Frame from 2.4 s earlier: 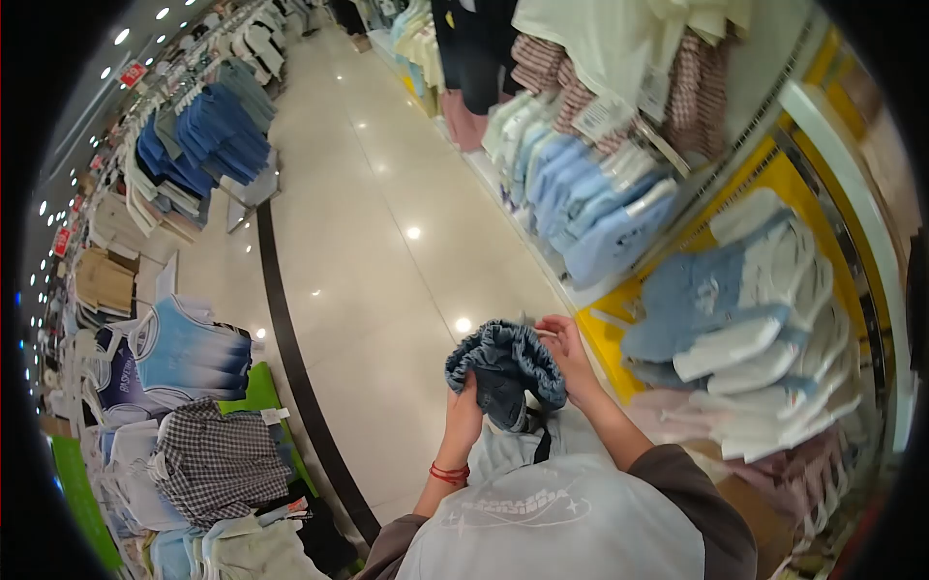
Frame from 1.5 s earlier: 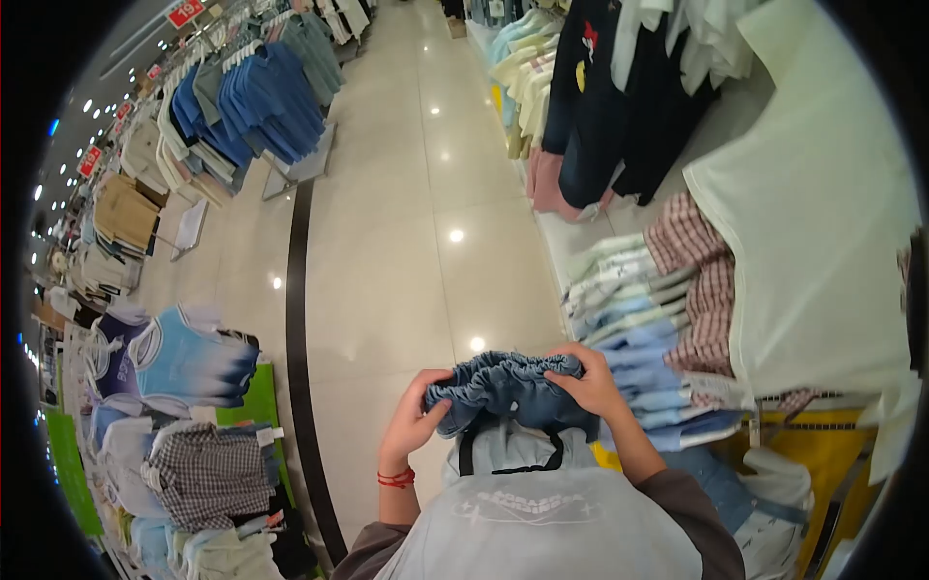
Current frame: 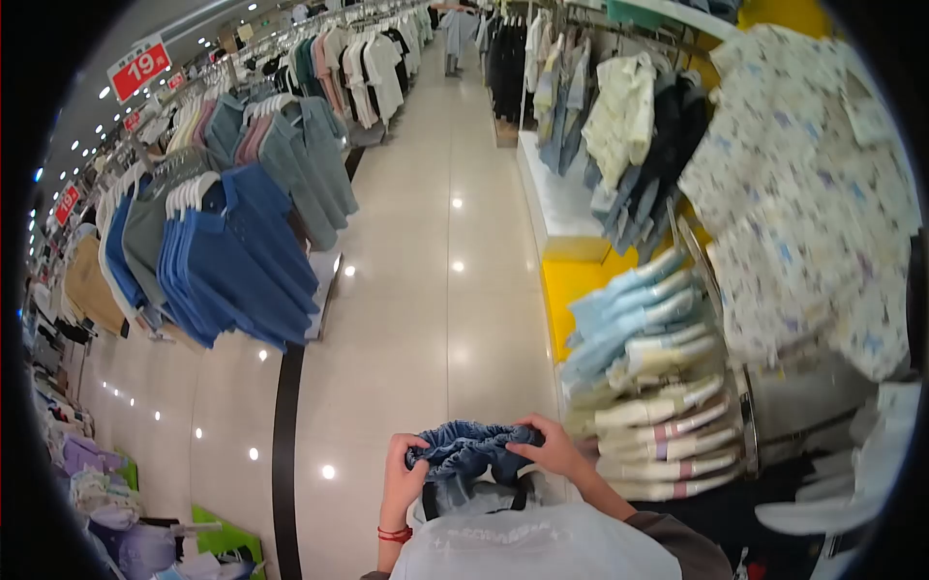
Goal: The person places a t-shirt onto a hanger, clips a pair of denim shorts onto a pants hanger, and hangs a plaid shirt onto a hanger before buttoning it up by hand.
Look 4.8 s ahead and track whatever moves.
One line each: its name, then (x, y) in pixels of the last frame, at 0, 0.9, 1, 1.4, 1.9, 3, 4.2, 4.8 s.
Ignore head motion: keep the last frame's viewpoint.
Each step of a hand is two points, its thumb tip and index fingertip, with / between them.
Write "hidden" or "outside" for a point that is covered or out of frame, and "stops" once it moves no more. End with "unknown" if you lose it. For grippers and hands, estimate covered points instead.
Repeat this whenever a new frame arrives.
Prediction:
blue denim shorts: (470, 449) (446, 165) (446, 161) (447, 124) (473, 93) (488, 55) (474, 56) (474, 47)
white clip pants hanger with clear strap: hidden hidden hidden hidden (525, 4) (531, 1) (534, 1) (486, 43)
left hand: (423, 466)/(423, 450) (416, 178)/(418, 170) (415, 178)/(418, 170) (425, 125)/(428, 121) (459, 95)/(459, 95) (486, 55)/(486, 54) (472, 55)/(473, 55) (470, 49)/(482, 45)
right hand: (509, 448)/(514, 429) (469, 160)/(473, 160) (464, 154)/(467, 154) (462, 124)/(467, 127) (490, 92)/(494, 94) (543, 12)/(548, 7) (544, 5)/(548, 3) (480, 44)/(486, 45)

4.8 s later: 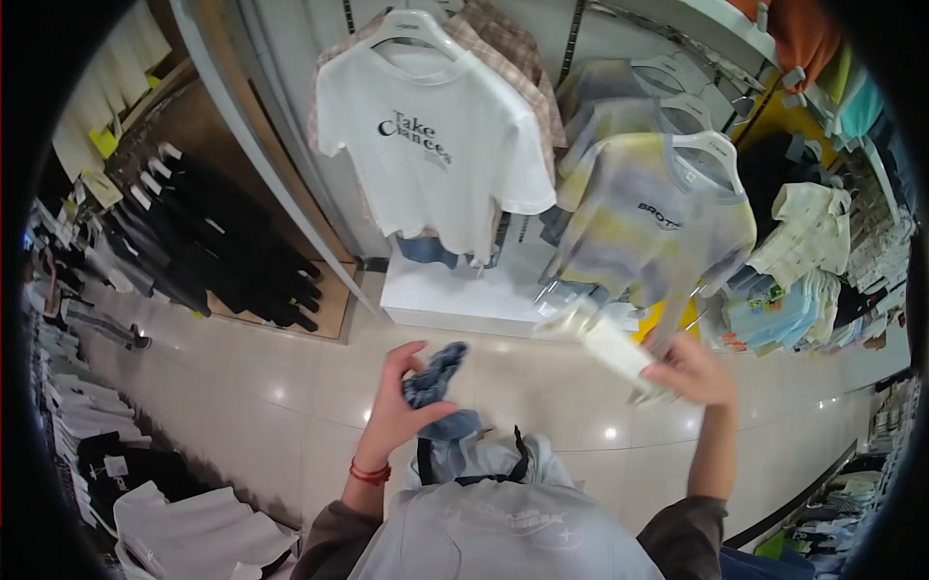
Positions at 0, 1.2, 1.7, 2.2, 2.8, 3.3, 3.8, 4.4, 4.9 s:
blue denim shorts: (438, 389) (366, 382) (367, 404) (381, 378) (396, 453) (431, 406) (438, 421) (496, 436) (494, 439)
white clip pants hanger with clear strap: (613, 348) (413, 400) (412, 385) (399, 387) (422, 429) (482, 422) (515, 441) (531, 462) (523, 466)
left hand: (450, 410)/(419, 348) (395, 399)/(394, 382) (375, 382)/(374, 370) (380, 392)/(379, 379) (425, 445)/(418, 423) (420, 438)/(423, 413) (417, 425)/(418, 413) (473, 470)/(479, 453) (477, 478)/(485, 465)
right hand: (643, 375)/(642, 351) (435, 426)/(425, 419) (462, 406)/(468, 388) (421, 420)/(438, 364) (432, 445)/(432, 410) (491, 413)/(488, 400) (516, 439)/(512, 419) (518, 476)/(529, 450) (517, 481)/(526, 459)

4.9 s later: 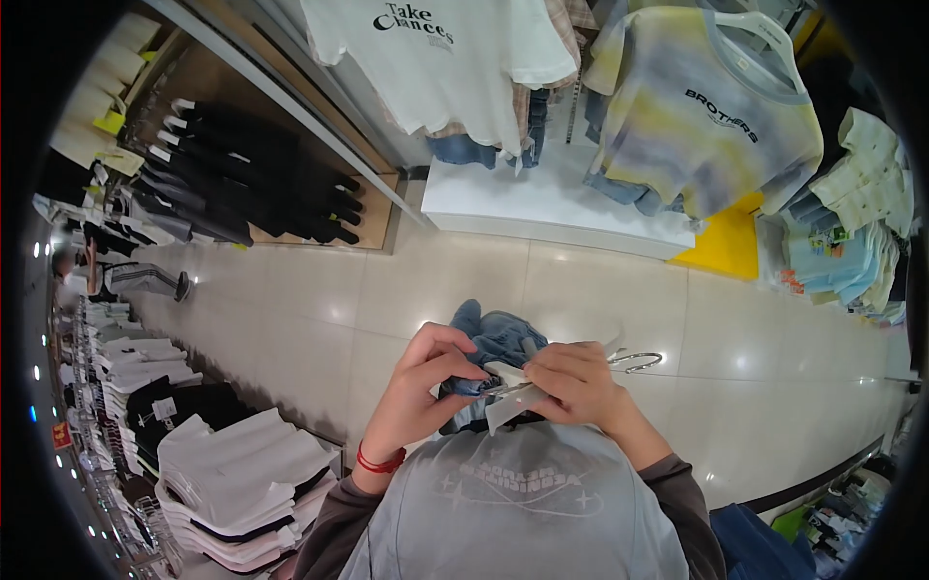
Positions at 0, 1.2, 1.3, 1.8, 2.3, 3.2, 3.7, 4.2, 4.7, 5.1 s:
blue denim shorts: (493, 345) (459, 359) (461, 360) (490, 408) (500, 383) (509, 403) (473, 370) (466, 366) (489, 359) (533, 380)
white clip pants hanger with clear strap: (523, 383) (507, 289) (510, 292) (537, 360) (543, 361) (524, 360) (506, 311) (488, 311) (483, 294) (508, 352)
left hand: (471, 393)/(478, 377) (421, 348)/(415, 322) (427, 351)/(420, 325) (495, 389)/(486, 362) (484, 387)/(481, 368) (503, 379)/(500, 358) (422, 364)/(425, 335) (388, 367)/(397, 334) (401, 364)/(409, 337) (412, 370)/(415, 350)
right hand: (518, 401)/(530, 374) (522, 346)/(545, 274) (521, 348)/(534, 288) (485, 392)/(500, 354) (525, 380)/(535, 349) (510, 374)/(512, 340) (535, 348)/(539, 286) (509, 342)/(504, 298) (572, 306)/(570, 287) (565, 343)/(568, 323)

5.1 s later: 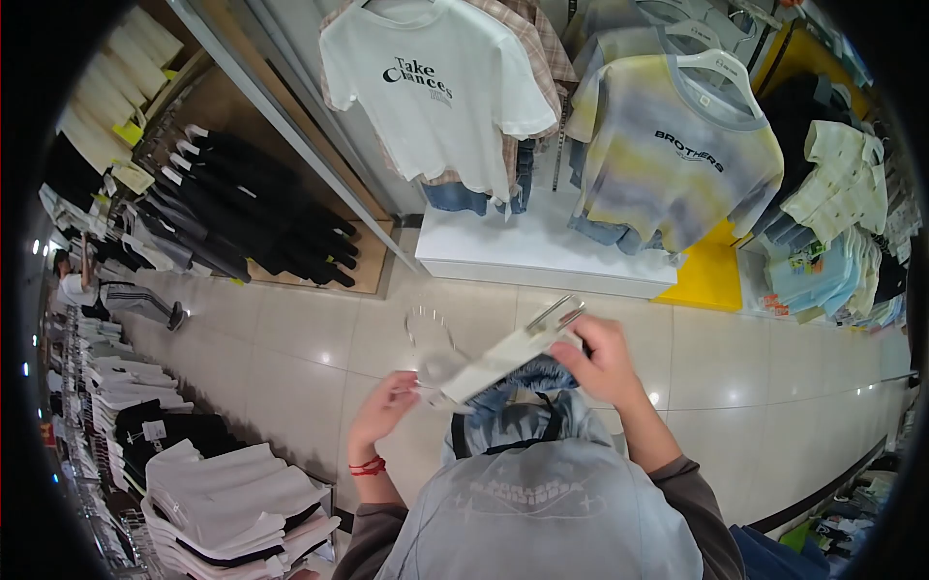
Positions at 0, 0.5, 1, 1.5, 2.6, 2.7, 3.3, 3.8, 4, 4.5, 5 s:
blue denim shorts: (523, 381) (528, 425) (537, 417) (544, 412) (532, 404) (530, 406) (540, 391) (553, 356) (543, 357) (533, 380) (553, 415)
white clip pants hanger with clear strap: (501, 358) (497, 393) (489, 389) (494, 392) (494, 387) (495, 387) (511, 389) (535, 319) (524, 323) (527, 355) (545, 387)
left hand: (411, 391)/(414, 373) (502, 406)/(495, 372) (487, 372)/(483, 346) (503, 380)/(493, 360) (502, 367)/(489, 357) (502, 365)/(490, 354) (517, 362)/(509, 343) (457, 373)/(436, 336) (476, 361)/(470, 343) (492, 389)/(486, 373) (517, 408)/(510, 389)
right hand: (549, 347)/(551, 332) (509, 406)/(520, 386) (552, 413)/(555, 393) (560, 385)/(563, 376) (553, 357)/(555, 356) (547, 362)/(550, 363) (533, 375)/(546, 345) (606, 304)/(605, 301) (602, 311)/(597, 310) (600, 347)/(634, 287) (573, 400)/(581, 382)

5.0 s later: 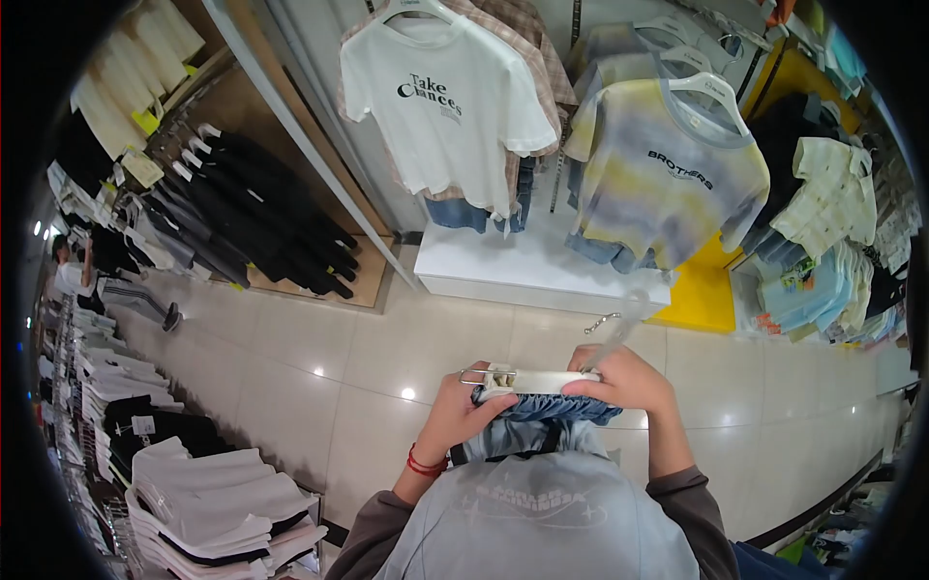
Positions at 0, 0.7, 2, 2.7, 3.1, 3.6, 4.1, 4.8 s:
blue denim shorts: (549, 409) (518, 367) (403, 217) (388, 195) (395, 198) (377, 182) (376, 182) (369, 173)
white clip pants hanger with clear strap: (541, 381) (511, 338) (410, 197) (391, 177) (387, 172) (384, 174) (379, 176) (371, 168)
left hand: (514, 400)/(508, 382) (466, 364)/(458, 345) (387, 210)/(390, 206) (373, 195)/(374, 196) (373, 200)/(374, 199) (376, 210)/(382, 200) (376, 214)/(381, 205) (372, 214)/(372, 192)
right hand: (568, 394)/(576, 380) (557, 334)/(567, 310) (433, 196)/(439, 184) (448, 128)/(449, 129) (441, 105)/(438, 116) (447, 80)/(442, 114) (463, 70)/(436, 107) (455, 64)/(420, 96)

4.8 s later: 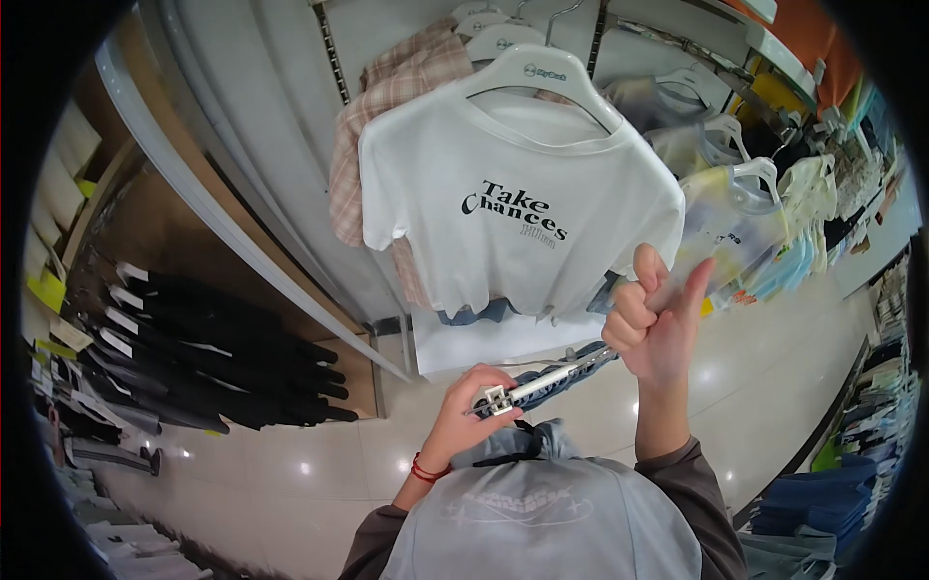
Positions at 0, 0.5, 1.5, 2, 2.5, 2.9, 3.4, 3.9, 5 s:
blue denim shorts: (552, 387) (572, 402) (681, 324) (712, 333) (710, 317) (701, 302) (738, 299) (737, 311) (722, 290)
white clip pants hanger with clear strap: (549, 378) (572, 376) (696, 303) (733, 302) (719, 293) (704, 300) (737, 292) (732, 300) (714, 276)
white "Take Chances" t-shirt on hanger: (517, 210) (517, 210) (518, 211) (532, 200) (524, 353) (557, 414) (586, 424) (596, 419) (584, 378)
left hand: (518, 412)/(506, 385) (513, 385)/(508, 371) (494, 98)/(481, 52) (482, 68)/(471, 36) (476, 142)/(426, 139) (626, 269)/(597, 245) (659, 283)/(639, 256) (663, 285)/(647, 258) (602, 236)/(582, 214)
right hand: (713, 256)/(654, 289) (678, 242)/(652, 246) (801, 222)/(770, 227) (809, 228)/(783, 235) (781, 209)/(759, 229) (710, 207)/(694, 250) (733, 218)/(720, 261) (721, 212)/(712, 264) (709, 202)/(675, 211)

